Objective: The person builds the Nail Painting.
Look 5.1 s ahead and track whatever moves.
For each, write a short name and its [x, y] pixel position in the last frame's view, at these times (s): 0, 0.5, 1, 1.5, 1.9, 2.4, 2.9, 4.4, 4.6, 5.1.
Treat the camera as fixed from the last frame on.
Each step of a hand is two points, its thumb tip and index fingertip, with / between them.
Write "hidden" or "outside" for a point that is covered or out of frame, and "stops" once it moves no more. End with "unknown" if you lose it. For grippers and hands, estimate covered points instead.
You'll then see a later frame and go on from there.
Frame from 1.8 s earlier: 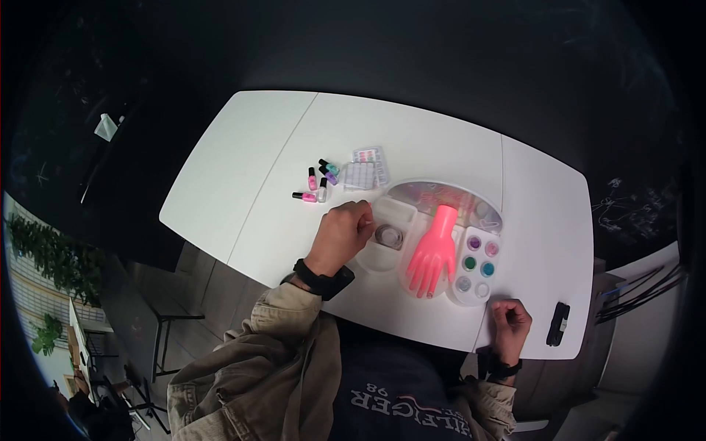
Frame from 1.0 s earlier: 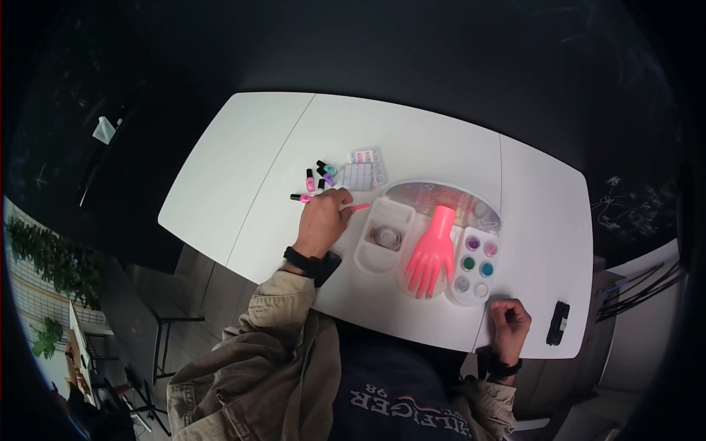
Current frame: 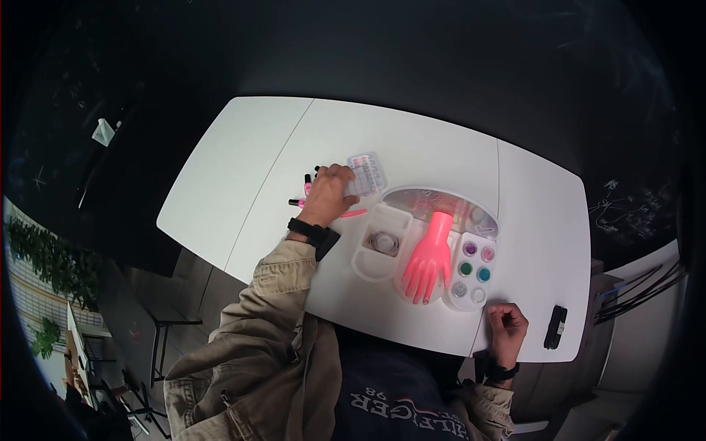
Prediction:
small translucent square packet: [359, 182] [383, 240] stops
clear pack of false nails: [372, 171] [372, 171] [372, 171] [372, 171] [373, 163] [370, 132] [383, 182] [441, 220] stops
left hand: [352, 200]/[350, 178] [370, 253]/[379, 224] [375, 259]/[384, 233] [362, 196]/[363, 178] [378, 151]/[355, 153] [381, 135]/[358, 115] [387, 187]/[360, 158] [348, 173]/[344, 156] [351, 184]/[350, 162] [337, 171]/[342, 160]

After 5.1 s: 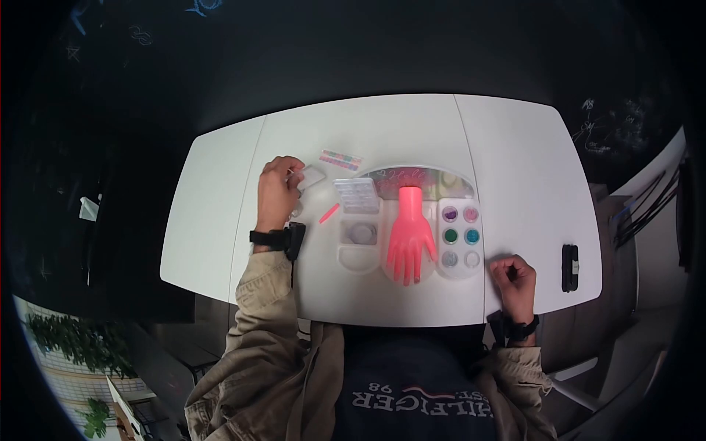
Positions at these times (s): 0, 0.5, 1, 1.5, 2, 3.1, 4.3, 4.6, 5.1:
pack of white false nails: [310, 176] [325, 184] [358, 231] [362, 192] [362, 191] stops
colorful nail sticker sheet: [340, 160] [340, 160] [340, 160] [340, 160] [340, 160] [344, 161] [356, 158] [354, 164] [347, 172]
left hand: [297, 178]/[298, 167] [310, 190]/[303, 185] [344, 239]/[347, 232] [349, 202]/[351, 193] [352, 200]/[355, 192] [321, 159]/[335, 140] [352, 168]/[354, 151] [351, 171]/[349, 158] [347, 178]/[342, 167]

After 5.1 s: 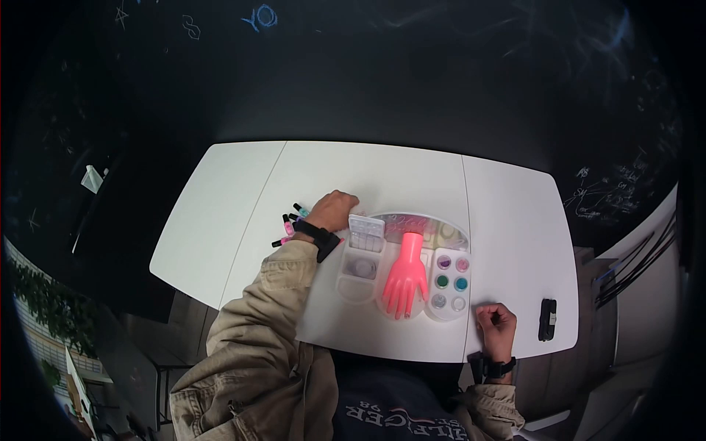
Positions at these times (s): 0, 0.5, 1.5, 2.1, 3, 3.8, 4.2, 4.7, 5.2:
colorful nail sticker sheet: [355, 211] [347, 217] [339, 227] [327, 186] [360, 207] [366, 229] stops
pink nail file: [336, 243] [336, 243] [336, 243] [336, 243] [336, 243] [336, 243] [336, 243] [331, 230] [340, 237]
left hand: [356, 217]/[352, 206] [344, 226]/[343, 212] [335, 214]/[339, 207] [318, 190]/[316, 189] [351, 214]/[351, 186] [353, 228]/[356, 222] [330, 233]/[333, 223] [329, 236]/[334, 225] [340, 236]/[337, 229]

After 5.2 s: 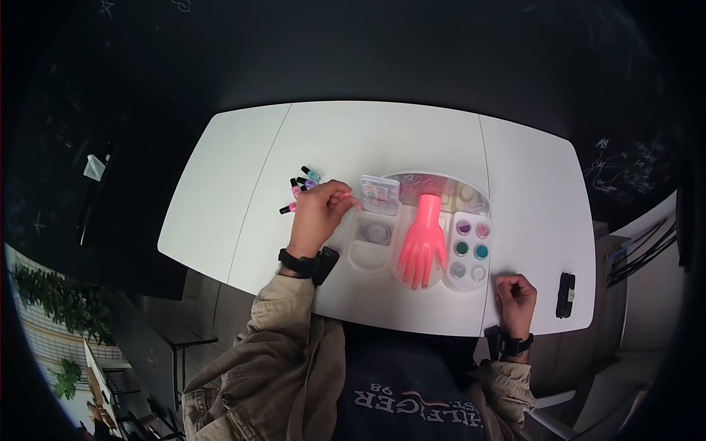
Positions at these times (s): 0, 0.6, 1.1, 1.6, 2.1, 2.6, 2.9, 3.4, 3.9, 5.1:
pink nail file: [352, 201] [354, 202] [347, 200] [365, 206] stops
hot pink nail polish bottle: [289, 208] [289, 208] [289, 208] [289, 208] [289, 208] [291, 208] [293, 207] [351, 237] [359, 247] [357, 246]
left hand: [352, 199]/[348, 192] [354, 200]/[349, 196] [346, 201]/[339, 194] [360, 209]/[360, 205] [353, 226]/[349, 218] [289, 210]/[283, 202] [291, 214]/[286, 207] [343, 242]/[347, 227] [352, 253]/[363, 241] [295, 191]/[293, 180]
right hand: [499, 279]/[500, 284] [499, 279]/[500, 284] [499, 279]/[500, 285] [498, 280]/[500, 284] [501, 280]/[504, 283] [519, 264]/[524, 266] [511, 269]/[517, 269] [508, 274]/[515, 272] [505, 275]/[511, 273] unknown

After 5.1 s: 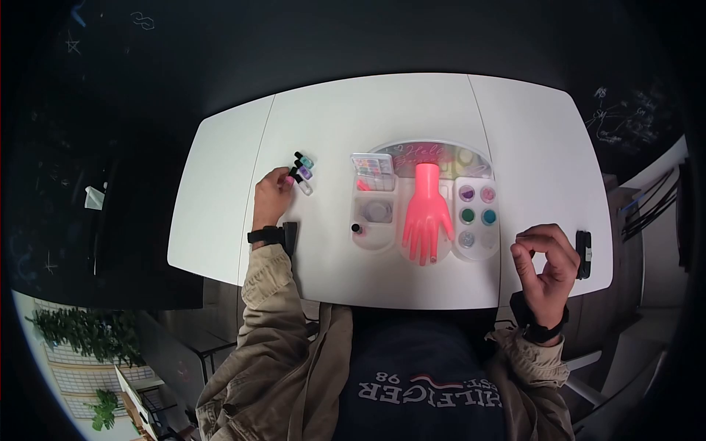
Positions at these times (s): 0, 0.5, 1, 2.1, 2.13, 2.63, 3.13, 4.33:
light pink nail polish bottle: [289, 179] [283, 175] [365, 226] stops
purple nail polish bottle: [303, 171] [303, 171] [303, 171] [303, 171] [303, 171] [303, 171] [300, 167] [377, 228]
left hand: [289, 181]/[285, 171] [288, 182]/[283, 172] [369, 234]/[365, 215] [360, 229]/[355, 213] [356, 225]/[350, 209] [293, 168]/[290, 164] [308, 171]/[300, 160] [382, 237]/[382, 222]

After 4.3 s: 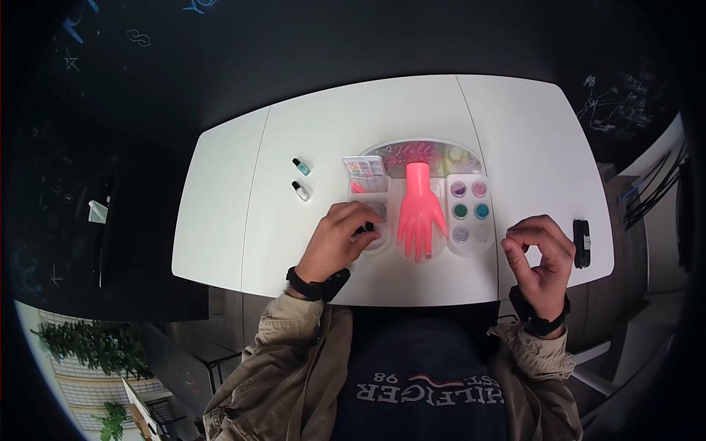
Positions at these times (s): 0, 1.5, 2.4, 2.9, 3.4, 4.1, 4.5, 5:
teal nail polish bottle: [302, 166] [301, 167] [374, 225] [376, 231] stops
left hand: [376, 236]/[375, 221] [300, 159]/[287, 164] [373, 233]/[376, 216] [379, 241]/[379, 226] [381, 241]/[380, 227] [290, 178]/[286, 178] [307, 184]/[298, 181] [310, 200]/[303, 187]

